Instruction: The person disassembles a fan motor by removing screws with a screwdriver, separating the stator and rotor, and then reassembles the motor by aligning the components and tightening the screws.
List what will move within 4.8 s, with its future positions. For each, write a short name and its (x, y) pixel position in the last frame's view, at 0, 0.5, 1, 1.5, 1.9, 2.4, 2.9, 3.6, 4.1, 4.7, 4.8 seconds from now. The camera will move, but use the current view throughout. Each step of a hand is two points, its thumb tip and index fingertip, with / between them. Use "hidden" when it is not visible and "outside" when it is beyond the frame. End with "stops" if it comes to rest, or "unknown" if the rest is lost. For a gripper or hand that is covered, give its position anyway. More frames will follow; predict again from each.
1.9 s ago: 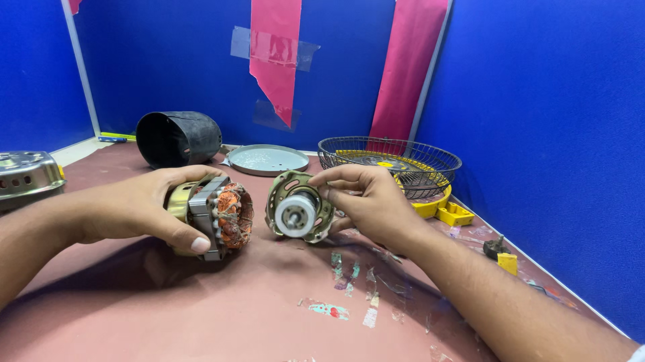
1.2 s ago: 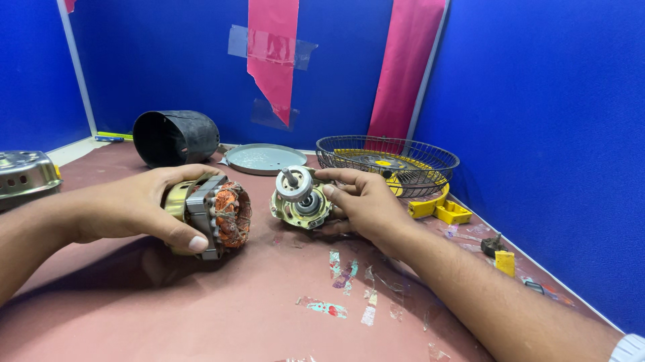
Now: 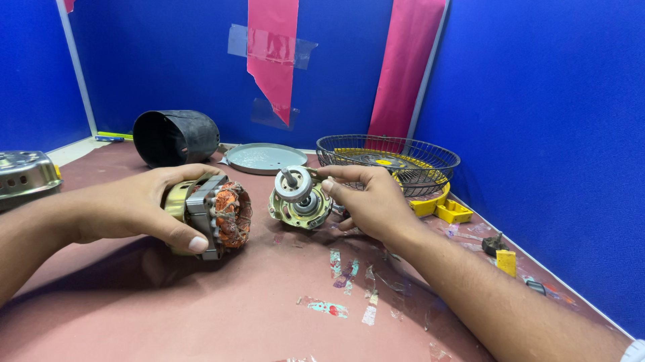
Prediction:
stator with copper windings: (219, 216) (214, 222) (246, 228) (254, 236) (276, 197) (328, 163) (324, 166) (330, 190) (329, 192) (328, 170) (323, 165)
dull brass motor end cover: (176, 209) (170, 210) (198, 222) (209, 238) (205, 233) (205, 235) (171, 172) (173, 184) (156, 162) (134, 124) (134, 123)
rotor and shaft with shiny end cover: (300, 200) (270, 227) stops
left hand: (201, 250)/(227, 187) (193, 253)/(232, 187) (223, 287)/(259, 194) (214, 298)/(262, 200) (192, 280)/(227, 203) (187, 281)/(227, 199) (127, 171)/(201, 147) (130, 173)/(207, 161) (84, 132)/(181, 148) (40, 74)/(176, 105) (38, 78)/(172, 107)
right hand: (324, 186)/(317, 175) (288, 194)/(290, 183) (229, 288)/(258, 180) (247, 287)/(267, 175) (273, 229)/(297, 140) (353, 142)/(315, 145) (380, 147)/(299, 143) (389, 158)/(293, 173) (388, 170)/(294, 171) (380, 167)/(301, 137) (367, 167)/(309, 133)

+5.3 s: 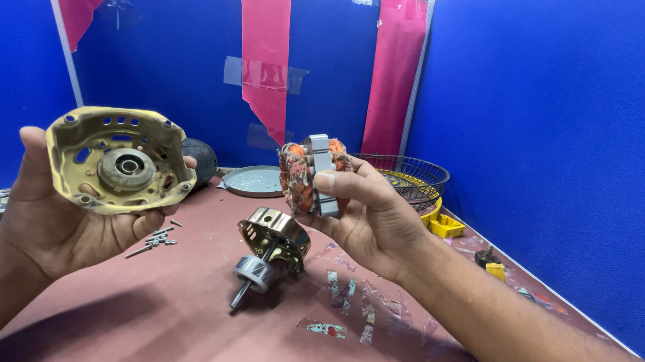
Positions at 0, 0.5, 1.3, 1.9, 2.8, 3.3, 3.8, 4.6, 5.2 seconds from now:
stator with copper windings: (315, 176) (309, 185) (288, 203) (267, 227) (285, 211) (305, 182) (304, 186) (281, 210) (281, 214)
dull brass motor end cover: (123, 162) (127, 160) (157, 181) (172, 197) (170, 192) (181, 176) (238, 215) (242, 229) (247, 244)
left hand: (23, 122)/(160, 139) (35, 122)/(168, 136) (91, 137)/(199, 155) (125, 156)/(206, 167) (125, 157)/(205, 164) (126, 141)/(199, 154) (230, 219)/(262, 187) (247, 226)/(273, 191) (245, 223)/(282, 199)
right hand: (323, 177)/(307, 155) (311, 197)/(336, 154) (276, 246)/(315, 168) (268, 270)/(291, 191) (272, 249)/(318, 179) (334, 158)/(298, 161) (317, 194)/(333, 153) (286, 235)/(310, 171) (278, 231)/(305, 175)

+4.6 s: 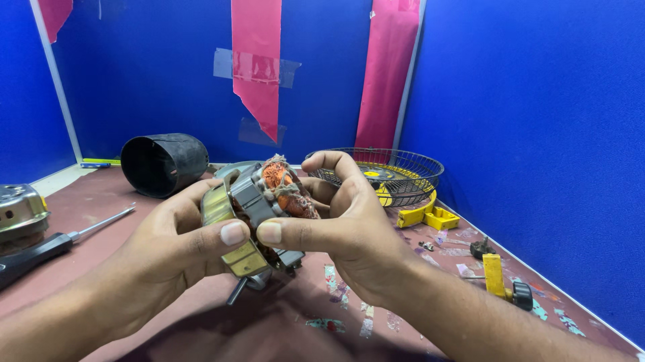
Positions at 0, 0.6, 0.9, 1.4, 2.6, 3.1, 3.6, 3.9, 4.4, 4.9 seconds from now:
stator with copper windings: (270, 206) (270, 211) (251, 187) (186, 157) (185, 174) (181, 176) (185, 178) (184, 179) (186, 181) (211, 194)
dull brass motor end cover: (230, 227) (235, 243) (238, 233) (180, 187) (179, 203) (177, 206) (181, 207) (180, 208) (182, 210) (205, 232)
rotor and shaft with shiny end cover: (256, 276) (256, 276) (256, 276) (267, 242) (259, 238) (232, 266) (230, 281) (235, 276) (282, 239) (315, 196)
left hand: (235, 224)/(263, 188) (232, 221)/(272, 195) (196, 189)/(263, 183) (138, 146)/(197, 148) (156, 165)/(195, 167) (148, 171)/(179, 166) (155, 171)/(182, 164) (154, 174)/(186, 166) (160, 175)/(193, 177) (204, 203)/(228, 187)
right hand: (275, 232)/(300, 166) (266, 229)/(295, 171) (330, 161)/(312, 137) (293, 193)/(300, 203) (271, 237)/(281, 211) (245, 321)/(246, 222) (246, 338)/(244, 253) (237, 335)/(243, 258) (272, 214)/(259, 233) (335, 152)/(301, 194)

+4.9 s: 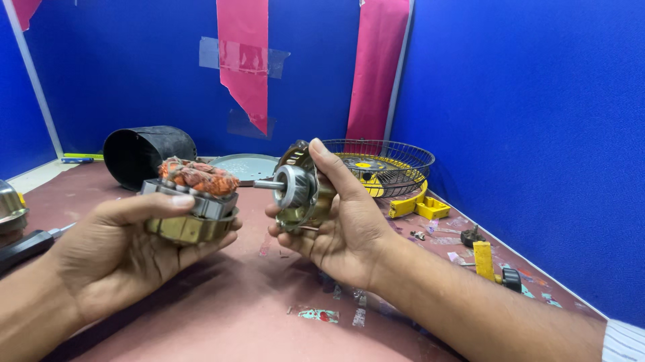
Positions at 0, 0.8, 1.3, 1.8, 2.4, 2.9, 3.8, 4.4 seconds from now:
stator with copper windings: (193, 188) (226, 231) (224, 238) (208, 239) (208, 243) (194, 247) (217, 266) (210, 262)
dull brass motor end cover: (188, 227) (192, 225) (194, 235) (194, 235) (198, 239) (184, 246) (218, 282) (209, 281)
rotor and shaft with shiny end cover: (301, 188) (277, 185) (263, 207) (254, 223) (252, 227) (234, 229) (217, 227) (208, 226)
left hand: (186, 198)/(211, 180) (216, 268)/(241, 199) (227, 274)/(245, 206) (235, 275)/(244, 204) (242, 283)/(233, 203) (231, 286)/(232, 213) (195, 264)/(213, 225) (180, 270)/(212, 226)
right hand: (321, 142)/(287, 186) (258, 202)/(263, 170) (239, 241)/(248, 186) (228, 273)/(239, 203) (230, 291)/(239, 199) (210, 282)/(236, 192) (243, 263)/(246, 205) (236, 279)/(237, 209)

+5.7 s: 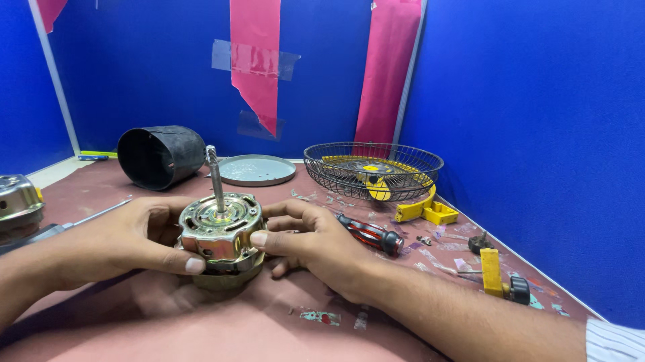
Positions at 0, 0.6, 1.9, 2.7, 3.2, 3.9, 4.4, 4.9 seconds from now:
red and black screwdriver: (365, 232) (365, 232) (350, 231) (335, 199) (331, 208) (327, 215) stops
small metal screw: hidden hidden hidden hidden (140, 214) (140, 214) (140, 201) (139, 187)
left hand: (196, 273)/(224, 223) (221, 260)/(215, 216) (214, 212)/(213, 235) (216, 202)/(219, 239) (145, 190)/(128, 182) (112, 231)/(124, 205) (158, 217)/(158, 211) (132, 156)/(145, 152)
right hand: (260, 239)/(254, 220) (271, 239)/(254, 215) (339, 219)/(338, 199) (337, 197)/(320, 176) (334, 188)/(321, 174) stops

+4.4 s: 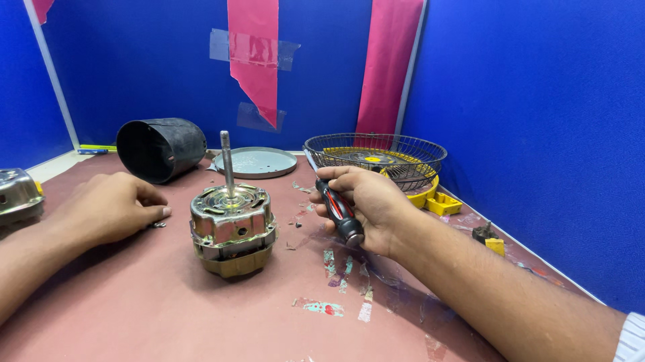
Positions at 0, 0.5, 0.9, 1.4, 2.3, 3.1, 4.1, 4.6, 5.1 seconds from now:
red and black screwdriver: (337, 208) (336, 205) (337, 203) (336, 206) (337, 206) (337, 207) (332, 212) (324, 218) (328, 214)
small metal screw: (143, 195) (142, 180) (141, 167) (188, 207) (202, 229) (238, 238) stops
left hand: (161, 212)/(161, 205) (134, 150)/(147, 146) (134, 151)/(156, 152) (175, 192)/(183, 183) (189, 230)/(189, 218) (181, 220)/(186, 185) (186, 185)/(203, 186) (148, 235)/(153, 219) (154, 226)/(158, 215)
right hand: (335, 184)/(319, 173) (337, 182)/(322, 170) (340, 183)/(325, 169) (337, 184)/(324, 171) (337, 184)/(324, 172) (337, 185)/(323, 173) (320, 194)/(313, 183) (306, 197)/(301, 191) (313, 197)/(306, 188)

